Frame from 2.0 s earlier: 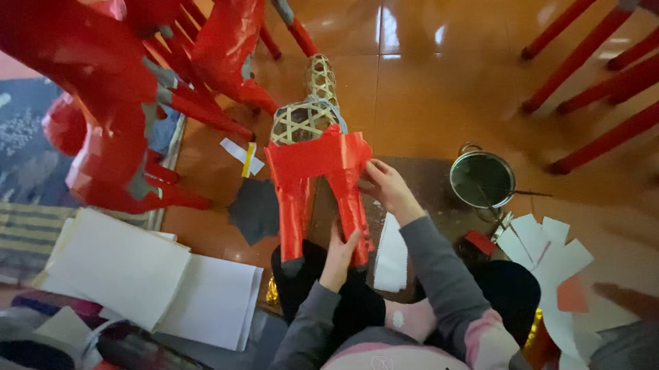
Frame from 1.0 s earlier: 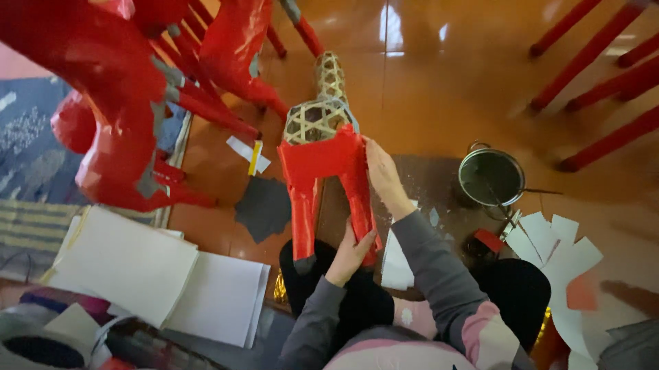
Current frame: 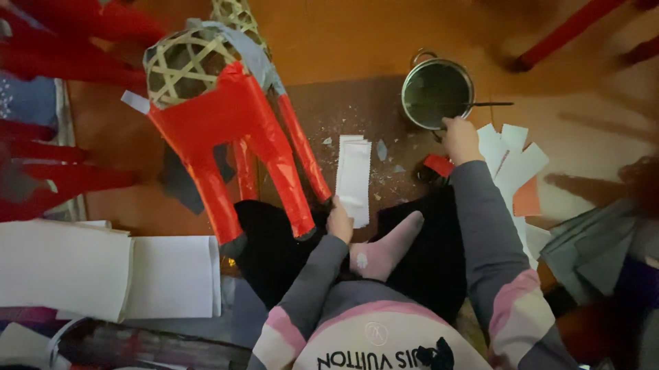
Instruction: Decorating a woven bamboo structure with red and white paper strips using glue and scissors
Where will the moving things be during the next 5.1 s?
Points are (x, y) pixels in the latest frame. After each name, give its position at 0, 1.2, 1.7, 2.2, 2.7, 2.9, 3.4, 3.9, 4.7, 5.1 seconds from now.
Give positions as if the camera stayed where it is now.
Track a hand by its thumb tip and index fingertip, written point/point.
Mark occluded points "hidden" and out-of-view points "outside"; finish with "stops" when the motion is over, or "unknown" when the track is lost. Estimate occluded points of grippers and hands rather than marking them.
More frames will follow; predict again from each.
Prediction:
thin glue stick: (443, 121) (338, 167) (370, 221) (373, 229) (353, 161) (368, 161) (356, 166) (375, 162) (429, 145) (429, 145)
red and white paper strip: (354, 183) (335, 183) (346, 169) (349, 170) (362, 180) (362, 183) (364, 182) (360, 184) (337, 209) (268, 212)
left hand: (351, 218)/(335, 198) (356, 193)/(345, 188) (350, 180)/(342, 190) (349, 188)/(347, 190) (360, 201)/(359, 204) (360, 201)/(360, 202) (358, 199)/(357, 202) (356, 200)/(356, 201) (366, 228)/(343, 202) (225, 209)/(219, 213)
right hand: (447, 137)/(444, 122) (376, 191)/(366, 178) (402, 248)/(396, 238) (404, 259)/(399, 251) (375, 191)/(366, 176) (383, 196)/(379, 177) (373, 197)/(366, 179) (389, 191)/(384, 173) (377, 204)/(365, 196) (337, 191)/(337, 175)

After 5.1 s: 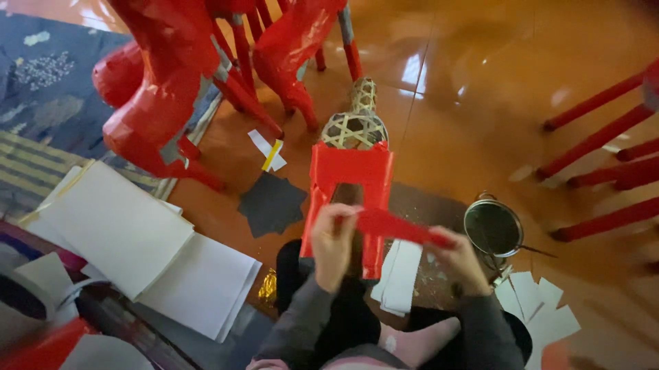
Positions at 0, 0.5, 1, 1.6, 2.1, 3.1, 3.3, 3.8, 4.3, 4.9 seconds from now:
thin glue stick: (491, 257) (491, 257) (491, 257) (491, 257) (491, 257) (491, 257) (491, 257) (503, 252) (513, 248) (495, 246)
red and white paper strip: (396, 227) (354, 144) (355, 147) (352, 154) (350, 156) (354, 154) (359, 155) (364, 152) stops
red and white paper strip: (402, 277) (402, 277) (402, 277) (402, 277) (402, 277) (402, 277) (402, 277) (402, 277) (418, 273) (417, 270)
left hand: (361, 215)/(358, 215) (296, 138)/(300, 150) (307, 138)/(307, 146) (304, 146)/(304, 153) (306, 150)/(310, 158) (303, 150)/(301, 139) (311, 160)/(317, 147) (344, 236)/(379, 243) (409, 312)/(395, 295) (408, 303)/(404, 290)
right hand: (421, 250)/(423, 239) (407, 143)/(400, 151) (402, 151)/(414, 137) (400, 157)/(399, 146) (397, 164)/(387, 157) (410, 164)/(411, 146) (405, 165)/(394, 150) (404, 253)/(397, 252) (499, 272)/(502, 263) (485, 271)/(483, 268)

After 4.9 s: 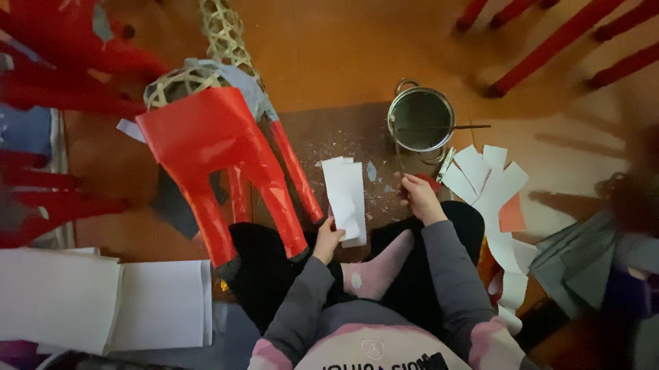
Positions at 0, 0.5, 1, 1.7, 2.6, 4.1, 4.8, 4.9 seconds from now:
thin glue stick: (397, 152) (356, 185) (349, 209) (370, 221) (331, 182) (413, 152) stops
red and white paper strip: (343, 198) (342, 199) (341, 199) (336, 192) (335, 194) (165, 100) (181, 101) (182, 100)
left hand: (346, 231)/(340, 219) (343, 220)/(340, 214) (339, 219)/(336, 216) (332, 212)/(328, 215) (332, 237)/(335, 220) (81, 142)/(52, 100) (133, 137)/(130, 110) (139, 135)/(136, 108)
right hand: (401, 177)/(402, 172) (377, 212)/(370, 199) (369, 224)/(374, 210) (389, 243)/(378, 226) (351, 210)/(340, 195) (227, 78)/(224, 39) (230, 91)/(218, 74) (231, 91)/(217, 73)

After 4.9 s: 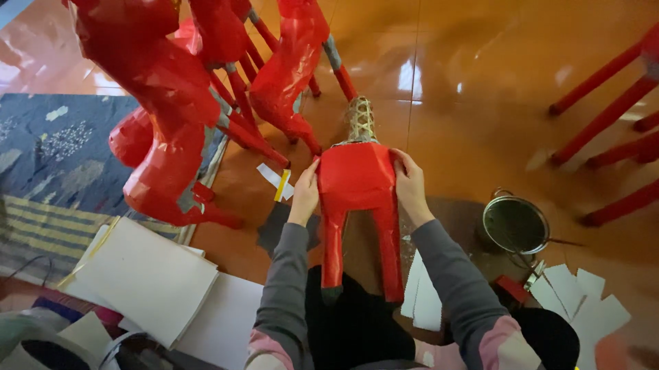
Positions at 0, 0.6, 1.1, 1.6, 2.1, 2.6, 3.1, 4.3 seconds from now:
woven bamboo horse frame with red paper: (357, 182) (355, 187) (353, 189) (356, 186) (354, 185) (394, 146) (411, 154) (401, 177)
red and white paper strip: (427, 301) (427, 301) (427, 301) (427, 301) (427, 301) (427, 301) (427, 301) (432, 268)
left hand: (314, 175)/(320, 158) (319, 172)/(322, 167) (304, 182)/(303, 169) (314, 175)/(321, 173) (349, 264)/(334, 241) (355, 231)/(363, 236) (390, 223)/(395, 224) (407, 300)/(412, 303)
right hand: (396, 160)/(392, 147) (389, 174)/(386, 161) (403, 169)/(402, 152) (399, 163)/(386, 154) (380, 278)/(385, 246) (411, 249)/(416, 227) (417, 254)/(417, 239) (427, 317)/(427, 312)

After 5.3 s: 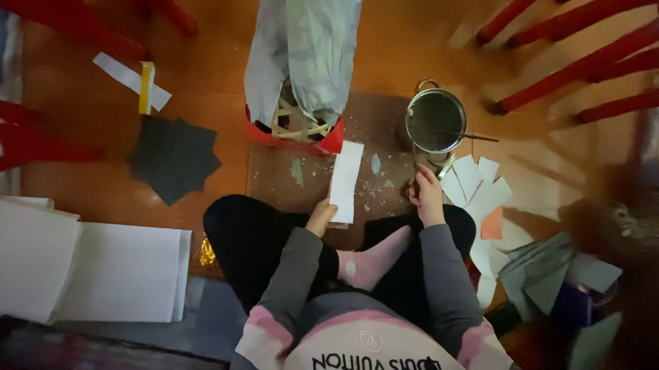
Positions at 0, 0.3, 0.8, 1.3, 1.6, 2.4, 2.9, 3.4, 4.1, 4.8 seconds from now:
thin glue stick: (414, 149) (386, 184) (356, 207) (351, 238) (371, 186) (360, 166) (371, 186) (429, 141) (432, 155) (432, 155)
red and white paper strip: (346, 182) (345, 179) (345, 182) (348, 176) (351, 181) (358, 190) (357, 190) (351, 199) (308, 200) (297, 146)
left hand: (339, 208)/(339, 201) (341, 206)/(340, 197) (338, 203)/(338, 201) (337, 197)/(328, 199) (342, 200)/(335, 201) (347, 205)/(337, 204) (346, 207)/(338, 205) (341, 209)/(341, 206) (284, 192)/(282, 190) (223, 107)/(231, 100)
right hand: (419, 173)/(417, 164) (384, 200)/(383, 190) (381, 229)/(380, 219) (367, 269)/(365, 262) (382, 220)/(387, 199) (370, 201)/(367, 183) (381, 216)/(379, 197) (414, 176)/(406, 159) (326, 212)/(326, 197) (354, 142)/(352, 150)

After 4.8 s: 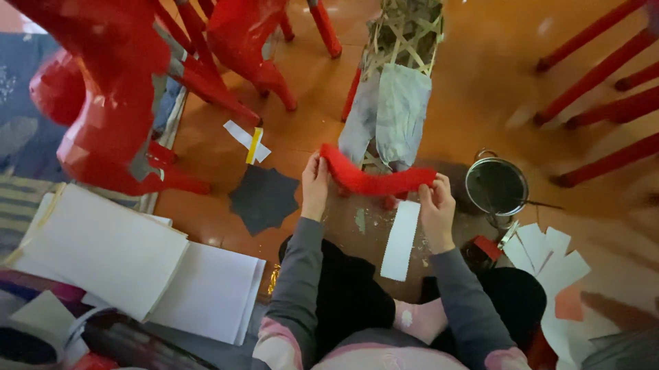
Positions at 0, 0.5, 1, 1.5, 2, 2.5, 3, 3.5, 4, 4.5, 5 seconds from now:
woven bamboo horse frame with red paper: (393, 98) (393, 98) (402, 103) (397, 110) (396, 131) stops
thin glue stick: (496, 211) (496, 211) (496, 211) (496, 211) (496, 211) (496, 211) (496, 211) (477, 201) (429, 232) (423, 270) (438, 282)
red and white paper strip: (399, 241) (399, 241) (399, 241) (399, 241) (409, 238) (411, 230) (415, 236) (411, 235) (409, 232) (406, 235) (409, 229)
left hand: (323, 157)/(328, 153) (332, 154)/(338, 148) (342, 145)/(348, 144) (334, 148)/(338, 136) (376, 248)/(375, 247) (386, 250)/(382, 253) (400, 262)/(394, 254) (403, 261)/(396, 257) (411, 254)/(392, 254) (399, 258)/(397, 260) (398, 248)/(392, 254)
right hand: (421, 183)/(418, 190) (435, 172)/(424, 180) (428, 169)/(423, 152) (418, 171)/(419, 151) (399, 269)/(399, 264) (403, 264)/(403, 260) (468, 218)/(477, 216) (479, 229)/(480, 223) (444, 257)/(441, 244) (443, 298)/(439, 286) (457, 313)/(447, 296)

